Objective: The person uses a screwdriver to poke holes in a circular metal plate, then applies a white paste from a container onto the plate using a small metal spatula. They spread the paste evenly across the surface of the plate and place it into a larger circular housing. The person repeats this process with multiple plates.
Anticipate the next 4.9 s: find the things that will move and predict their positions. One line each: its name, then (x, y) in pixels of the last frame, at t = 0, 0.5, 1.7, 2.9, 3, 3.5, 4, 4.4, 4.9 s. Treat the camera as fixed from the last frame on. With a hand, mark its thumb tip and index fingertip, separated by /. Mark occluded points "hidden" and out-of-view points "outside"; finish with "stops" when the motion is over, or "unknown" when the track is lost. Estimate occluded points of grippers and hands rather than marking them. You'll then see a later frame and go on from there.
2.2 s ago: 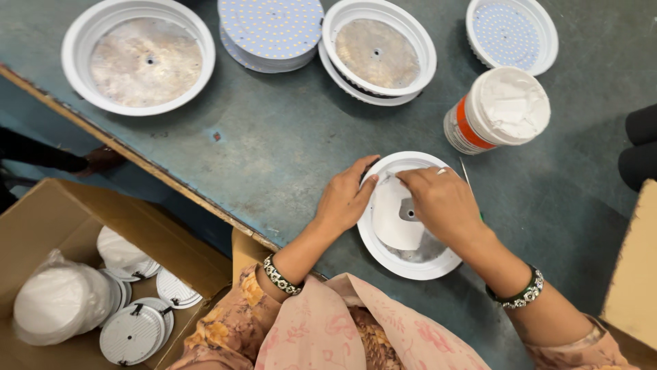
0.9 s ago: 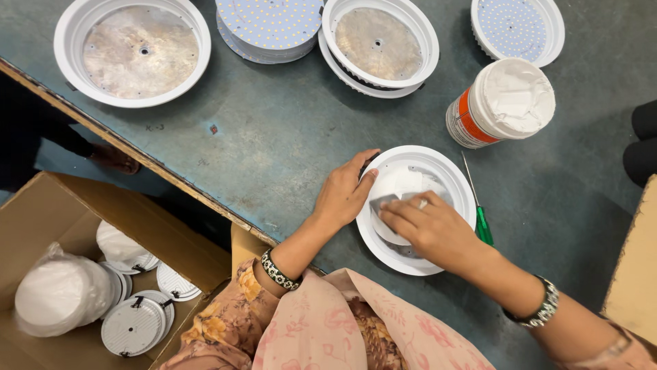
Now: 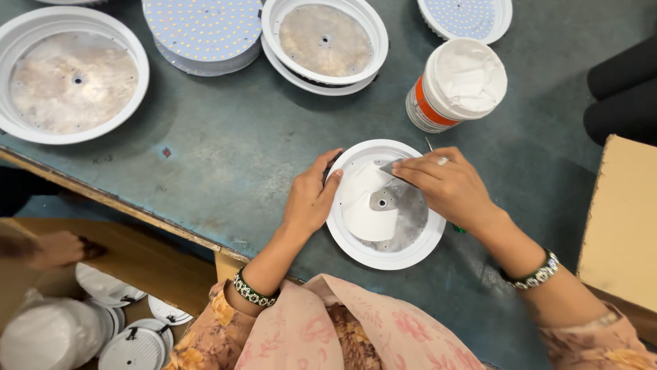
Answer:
small metal spatula: (392, 169) (408, 201) (410, 207) (412, 181) (416, 184) (422, 183) (415, 238) (399, 188) (420, 203)
white round lamp housing: (385, 205) (384, 204) (382, 203) (394, 215) (394, 214) (393, 215) (393, 215) (390, 213) (388, 206)
left hand: (340, 170)/(338, 150) (336, 172)/(333, 151) (332, 173)/(328, 153) (355, 181)/(359, 165) (355, 181)/(359, 165) (354, 182)/(357, 166) (351, 183)/(354, 167) (349, 183)/(352, 167) (343, 184)/(344, 169)
right hand: (418, 182)/(397, 173) (434, 209)/(411, 198) (432, 224)/(407, 210) (420, 195)/(415, 183) (418, 204)/(413, 189) (429, 197)/(425, 185) (437, 253)/(414, 240) (424, 203)/(403, 192) (440, 217)/(424, 207)

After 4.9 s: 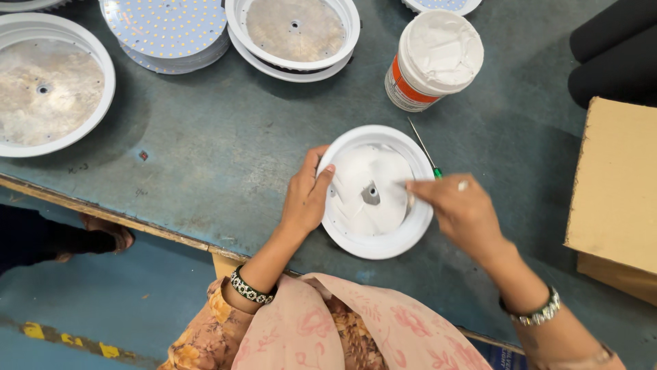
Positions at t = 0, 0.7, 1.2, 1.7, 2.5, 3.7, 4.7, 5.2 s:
small metal spatula: (407, 186) (399, 192) (406, 182) (399, 199) (368, 224) (436, 181) (477, 47) (451, 52)
round metal LED plate: (165, 17) (165, 17) (165, 17) (165, 17) (165, 17) (165, 17) (45, 51) (368, 125)
white round lamp housing: (376, 191) (366, 199) (366, 192) (365, 191) (357, 192) (368, 203) stops
left hand: (329, 169)/(330, 154) (323, 174)/(324, 160) (324, 165)/(324, 152) (325, 166)/(326, 152) (326, 165)/(326, 150) (287, 75)/(261, 33) (71, 100)/(62, 79) (313, 124)/(331, 116)
right hand: (426, 200)/(410, 190) (422, 203)/(401, 196) (415, 196)/(405, 185) (404, 212)/(397, 201) (380, 232)/(370, 219) (448, 178)/(438, 170) (490, 45)/(485, 33) (450, 51)/(444, 43)

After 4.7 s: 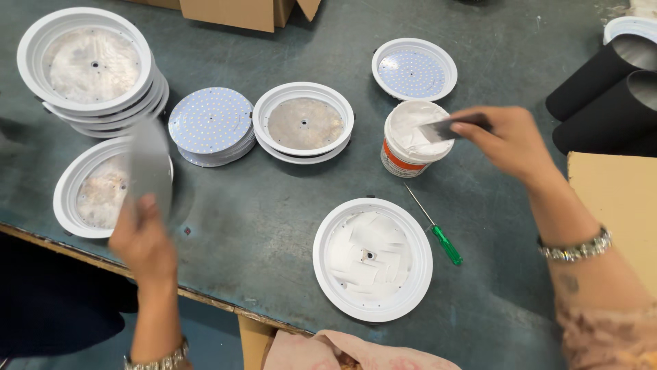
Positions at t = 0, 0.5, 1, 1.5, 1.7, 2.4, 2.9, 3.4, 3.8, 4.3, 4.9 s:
small metal spatula: (452, 127) (434, 131) (437, 122) (395, 150) (394, 152) (347, 184) (336, 218) (372, 241) (377, 251) (340, 180) (354, 227)
round metal LED plate: (150, 173) (360, 200) (388, 191) (372, 199) (363, 203) (339, 214) (323, 219) (312, 222) (310, 217) (298, 225) (290, 222)
left hand: (153, 197)/(149, 183) (327, 197)/(342, 189) (357, 184)/(371, 178) (342, 187)/(364, 181) (335, 190)/(363, 182) (323, 197)/(358, 186) (304, 184)/(353, 176) (282, 184)/(336, 171) (263, 188)/(314, 173) (281, 209)/(325, 188) (272, 203)/(320, 184)
right hand: (460, 126)/(456, 117) (432, 131)/(428, 125) (437, 120)/(431, 114) (400, 153)/(390, 141) (397, 156)/(387, 143) (362, 200)/(353, 187) (363, 233)/(345, 224) (394, 250)/(381, 247) (410, 262)/(393, 256) (358, 188)/(345, 177) (377, 231)/(356, 220)

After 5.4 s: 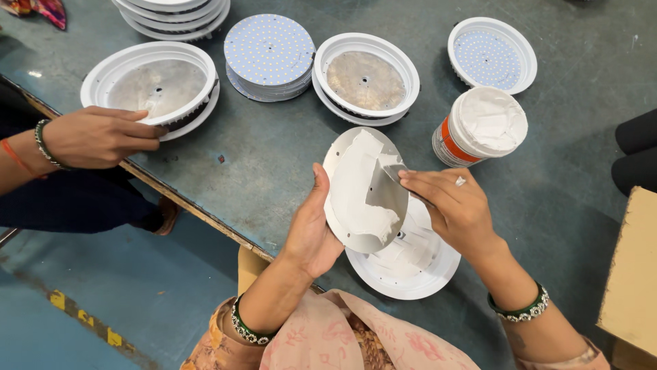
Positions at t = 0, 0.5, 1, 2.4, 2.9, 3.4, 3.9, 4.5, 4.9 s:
small metal spatula: (396, 173) (387, 209) (411, 170) (427, 183) (387, 239) (391, 225) (389, 227) (425, 252) (426, 251)
round metal LED plate: (366, 190) (364, 173) (381, 193) (383, 187) (365, 180) (365, 173) (367, 176) (369, 197) (364, 197)
left hand: (315, 165)/(363, 158) (323, 163)/(361, 145) (335, 176)/(381, 166) (331, 170)/(379, 161) (322, 166)/(366, 151) (322, 162)/(362, 145) (317, 162)/(360, 146) (312, 165)/(360, 161) (304, 166)/(353, 162)
right hand: (413, 190)/(406, 179) (402, 229)/(395, 213) (435, 188)/(425, 174) (443, 199)/(436, 188) (404, 256)/(396, 242) (413, 249)/(401, 234) (417, 244)/(403, 234) (444, 262)/(437, 258) (455, 261)/(445, 259)

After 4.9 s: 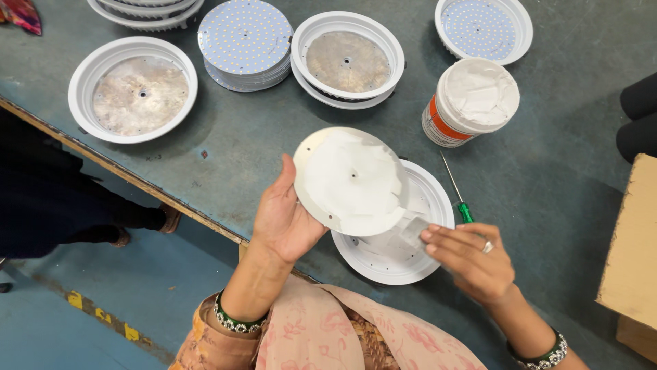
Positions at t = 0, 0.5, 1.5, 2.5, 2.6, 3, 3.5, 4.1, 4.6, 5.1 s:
small metal spatula: (417, 232) (494, 123) (508, 86) (432, 182) (433, 191) (450, 179) (418, 167) (414, 155) (420, 181) (424, 169)
round metal LED plate: (351, 181) (348, 190) (360, 194) (378, 179) (376, 184) (363, 179) (364, 178) (369, 183) (370, 175) (380, 175)
left hand: (286, 153)/(338, 146) (290, 172)/(340, 163) (304, 169)/(354, 164) (309, 135)/(365, 141) (307, 138)/(362, 143) (294, 142)/(345, 140) (299, 155)/(346, 148) (307, 155)/(354, 152) (313, 151)/(357, 144) (325, 154)/(366, 149)
right hand: (446, 240)/(436, 239) (512, 137)/(503, 121) (517, 83)/(510, 77) (474, 191)/(449, 192) (476, 201)/(451, 203) (476, 196)/(466, 185) (449, 183)/(427, 172) (451, 170)/(423, 162) (442, 198)/(428, 186) (450, 184)/(434, 171)

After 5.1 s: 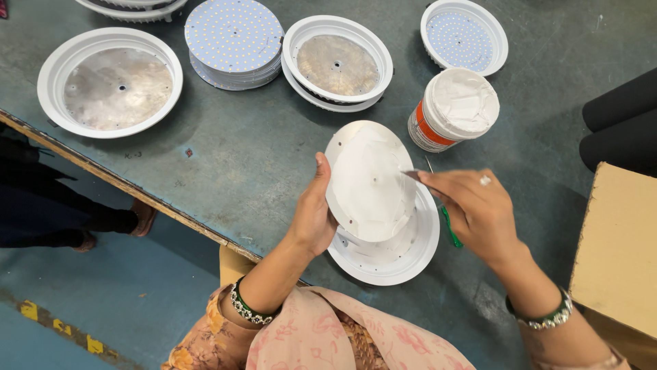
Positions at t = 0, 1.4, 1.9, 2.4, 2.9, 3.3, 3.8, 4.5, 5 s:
small metal spatula: (415, 176) (408, 143) (391, 156) (363, 163) (355, 182) (366, 162) (373, 155) (362, 187) (331, 183)
round metal LED plate: (371, 181) (372, 167) (362, 165) (370, 182) (364, 185) (365, 185) (366, 185) (365, 185) (359, 185)
left hand: (318, 157)/(357, 155) (366, 203)/(364, 147) (356, 194)/(355, 140) (318, 159)/(375, 155) (311, 161)/(371, 157) (318, 165)/(373, 155) (328, 167)/(377, 159) (325, 164)/(374, 156) (305, 157)/(373, 153)
right hand: (439, 192)/(425, 178) (403, 137)/(401, 126) (381, 157)/(381, 138) (383, 177)/(373, 160) (382, 192)/(368, 180) (392, 169)/(381, 157) (369, 158)/(366, 144) (356, 188)/(351, 173) (349, 201)/(336, 185)

